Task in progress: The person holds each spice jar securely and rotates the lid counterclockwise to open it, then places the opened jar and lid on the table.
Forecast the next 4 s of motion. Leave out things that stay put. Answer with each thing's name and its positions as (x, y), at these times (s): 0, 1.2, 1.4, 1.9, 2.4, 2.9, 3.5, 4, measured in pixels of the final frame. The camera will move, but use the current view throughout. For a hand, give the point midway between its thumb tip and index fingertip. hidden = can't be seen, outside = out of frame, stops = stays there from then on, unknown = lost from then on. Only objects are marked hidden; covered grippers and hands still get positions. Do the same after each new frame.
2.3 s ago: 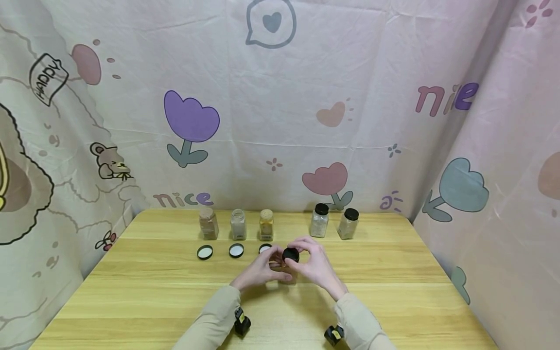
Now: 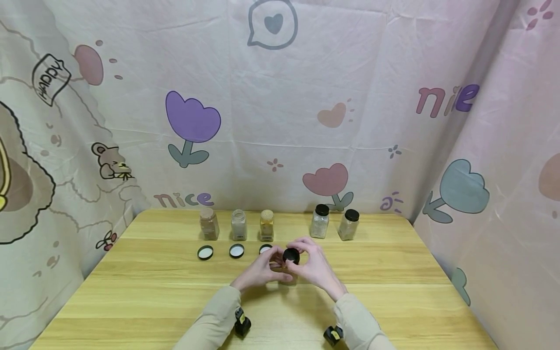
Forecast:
black lid of red spice jar: (291, 256) (291, 255) (291, 255) (291, 255) (291, 255) (292, 254) (300, 247) (305, 248)
right hand: (281, 257) (281, 257) (280, 256) (281, 257) (280, 257) (281, 255) (291, 245) (301, 243)

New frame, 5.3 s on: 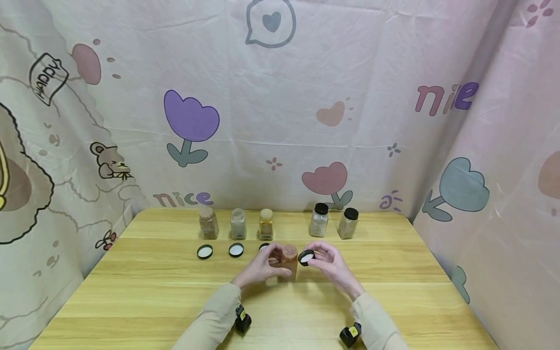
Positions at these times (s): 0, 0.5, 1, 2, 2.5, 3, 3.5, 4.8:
glass jar of red spice: (289, 263) (288, 255) (290, 243) (292, 229) stops
black lid of red spice jar: (306, 257) (308, 261) (309, 265) (306, 262) (305, 262) (304, 260) (301, 256) (290, 250)
left hand: (284, 266) (284, 257) (286, 244) (287, 227) unknown
right hand: (303, 259) (304, 263) (305, 266) (301, 264) (299, 264) (298, 263) (295, 258) (285, 251)

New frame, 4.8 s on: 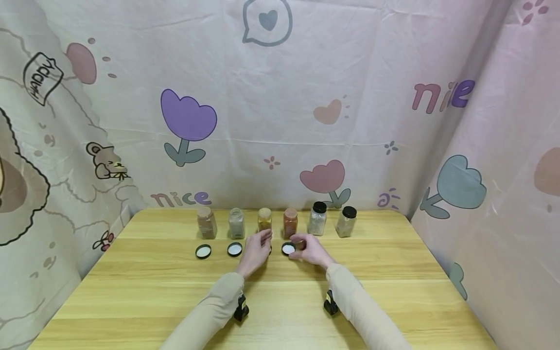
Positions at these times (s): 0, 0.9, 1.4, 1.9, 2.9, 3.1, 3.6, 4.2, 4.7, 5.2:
glass jar of white seasoning: (317, 223) (317, 223) (317, 222) (317, 222) (317, 242) (316, 249) (305, 264) (296, 274) (292, 276) (291, 277)
black lid of white seasoning jar: (319, 207) (319, 207) (320, 207) (320, 207) (321, 227) (319, 233) (308, 247) (298, 256) (294, 258) (293, 259)
left hand: (265, 237) (273, 248) (276, 255) (276, 256) (275, 259) (276, 260) (280, 260) (282, 259) (287, 261) (291, 262)
right hand: (283, 250) (315, 221) (314, 216) (312, 217) (313, 242) (311, 249) (300, 265) (289, 274) (286, 276) (284, 278)

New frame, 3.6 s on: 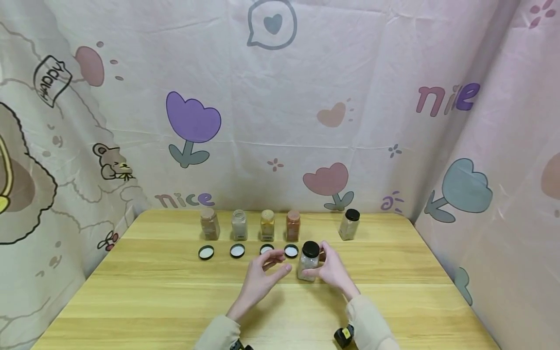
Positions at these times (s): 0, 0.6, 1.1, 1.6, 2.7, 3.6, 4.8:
glass jar of white seasoning: (308, 266) (298, 276) (295, 278) stops
black lid of white seasoning jar: (311, 249) (300, 258) (297, 260) stops
left hand: (283, 262) (285, 261) (290, 263) (293, 263) stops
right hand: (303, 267) (291, 276) (288, 278) stops

